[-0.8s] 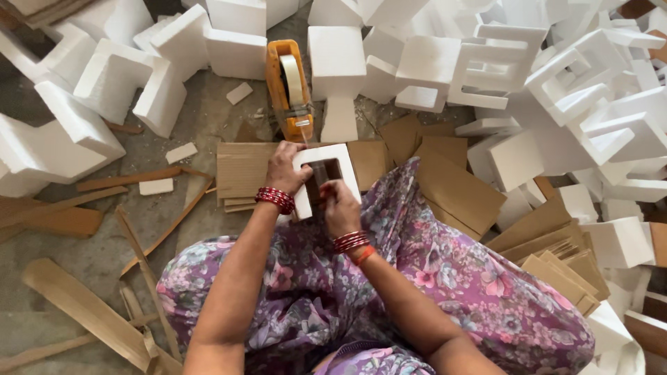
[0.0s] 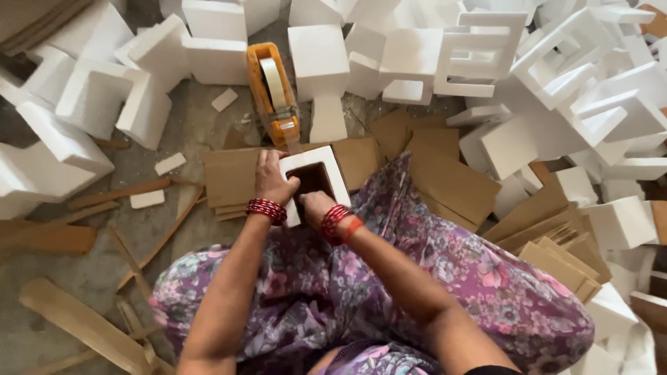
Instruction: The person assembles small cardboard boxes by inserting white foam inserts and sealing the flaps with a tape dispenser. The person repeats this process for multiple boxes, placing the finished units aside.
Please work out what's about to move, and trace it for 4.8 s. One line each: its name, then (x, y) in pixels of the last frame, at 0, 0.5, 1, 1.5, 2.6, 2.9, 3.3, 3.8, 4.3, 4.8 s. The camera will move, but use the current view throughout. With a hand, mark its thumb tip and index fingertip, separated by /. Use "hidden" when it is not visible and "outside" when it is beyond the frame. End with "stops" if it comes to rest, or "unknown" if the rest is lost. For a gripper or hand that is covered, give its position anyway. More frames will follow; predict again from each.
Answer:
foam insert wrapped in brown cardboard: (315, 182) (319, 191) (322, 196) (337, 220) (316, 232) hidden hidden hidden hidden hidden
white U-shaped foam insert: (611, 121) (611, 121) (611, 121) (611, 121) (611, 121) (611, 121) (611, 121) outside (389, 137) (386, 136)
white U-shaped foam piece: hidden hidden hidden hidden hidden hidden hidden (639, 71) (529, 112) (529, 112)
brown cardboard strip: (283, 167) (283, 167) (283, 167) (283, 167) (283, 167) (283, 167) (283, 167) (283, 167) (298, 168) (299, 176)
left hand: (293, 175)/(286, 155) (299, 185)/(287, 162) (301, 187)/(290, 168) (336, 253)/(340, 249) (307, 261)/(305, 253) (229, 204)/(217, 194) (255, 180)/(243, 166) (247, 173)/(222, 155) (239, 183)/(214, 162) (243, 181)/(217, 166)
right hand: (304, 200)/(295, 186) (284, 127)/(287, 135) (296, 148)/(298, 145) (328, 180)/(338, 169) (317, 243)/(314, 230) (515, 170)/(526, 142) (522, 141)/(562, 112) (625, 129)/(648, 123) (395, 187)/(396, 162) (390, 118)/(406, 101)

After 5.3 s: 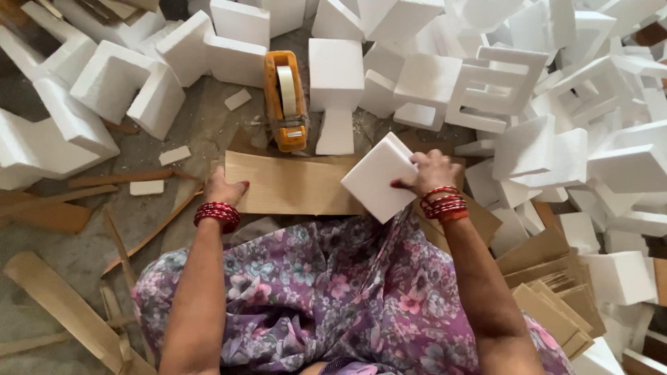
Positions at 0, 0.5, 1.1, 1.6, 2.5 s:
white U-shaped foam insert: (382, 177) (328, 178) (316, 186) (327, 185) (321, 174)
brown cardboard strip: (300, 184) (284, 185) (305, 186) (367, 182) (322, 181)
left hand: (248, 184)/(233, 175) (252, 185)/(240, 168) (296, 191)/(286, 169) (312, 198)/(288, 167) (311, 194)/(281, 167)
right hand: (392, 188)/(413, 162) (291, 183)/(316, 162) (299, 171)/(295, 182) (397, 170)/(399, 168) (334, 193)/(354, 165)

